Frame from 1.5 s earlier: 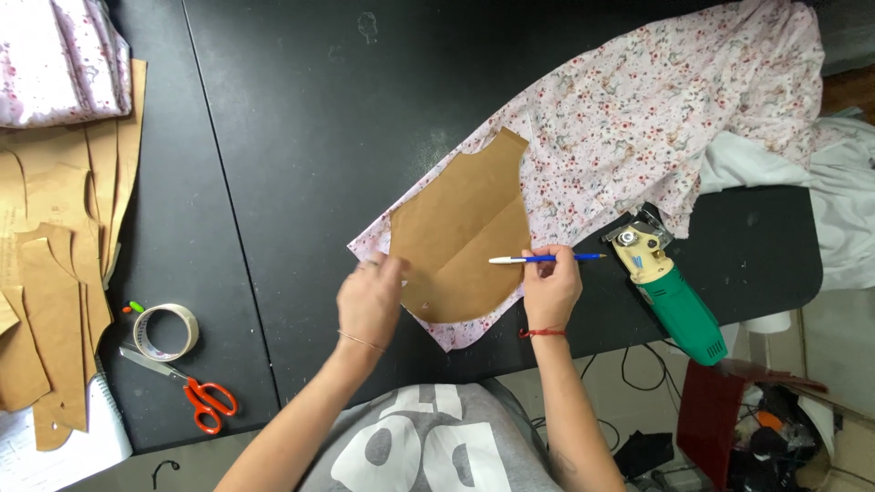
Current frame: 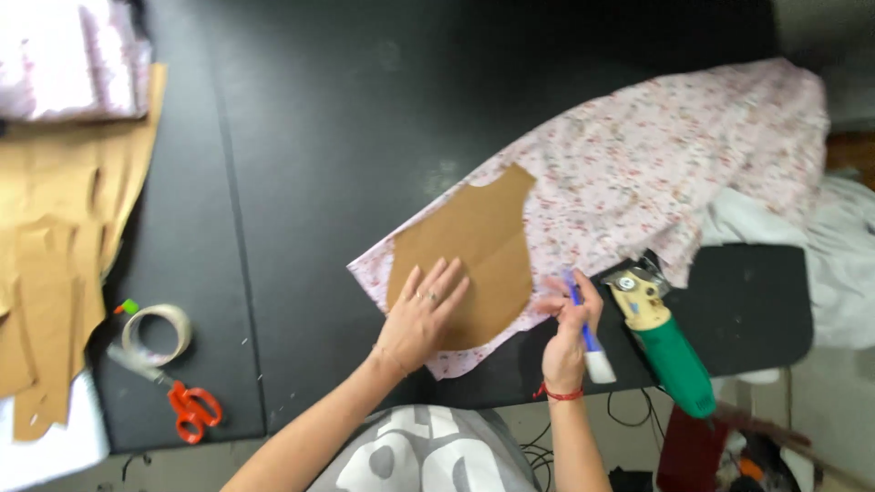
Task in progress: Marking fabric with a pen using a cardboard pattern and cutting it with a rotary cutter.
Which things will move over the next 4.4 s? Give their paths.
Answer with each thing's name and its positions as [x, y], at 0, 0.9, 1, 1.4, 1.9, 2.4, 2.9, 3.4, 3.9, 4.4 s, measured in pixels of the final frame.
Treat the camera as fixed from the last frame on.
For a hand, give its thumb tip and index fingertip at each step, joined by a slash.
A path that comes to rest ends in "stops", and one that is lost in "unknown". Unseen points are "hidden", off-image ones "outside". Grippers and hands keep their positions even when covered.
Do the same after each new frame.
blue pen with white cap: [585, 328] [416, 237] [419, 223] [435, 225] [513, 172] [539, 183] [561, 162] [579, 190] [539, 233] [535, 327]
left hand: [450, 319]/[469, 280] [421, 341]/[450, 316] [421, 341]/[450, 317] [418, 292]/[423, 256] [425, 296]/[423, 247] [478, 228]/[487, 206] [490, 221]/[496, 208] [513, 208]/[525, 197] [510, 220]/[521, 189] [503, 303]/[506, 297]
right hand: [584, 307]/[578, 275] [395, 252]/[398, 245] [399, 239]/[402, 231] [414, 230]/[414, 225] [486, 174]/[490, 170] [514, 180]/[518, 177] [536, 156]/[541, 155] [552, 180]/[555, 176] [528, 219]/[530, 206] [525, 313]/[528, 301]

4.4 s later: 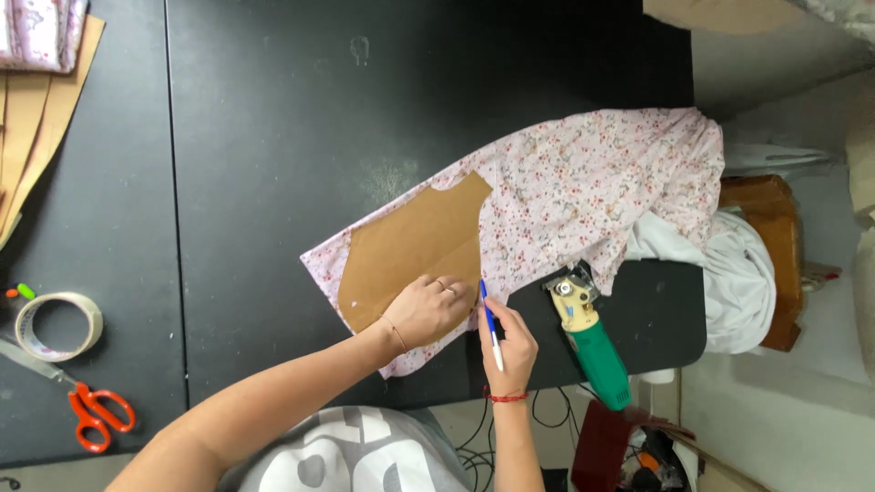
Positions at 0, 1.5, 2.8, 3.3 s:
blue pen with white cap: [491, 325] [417, 355] [516, 290] [400, 289]
left hand: [460, 302]/[463, 297] [366, 324]/[371, 294] [409, 341]/[389, 288] [417, 340]/[421, 308]
right hand: [482, 311]/[485, 300] [396, 354]/[389, 352] [495, 301]/[491, 297] [381, 307]/[379, 299]

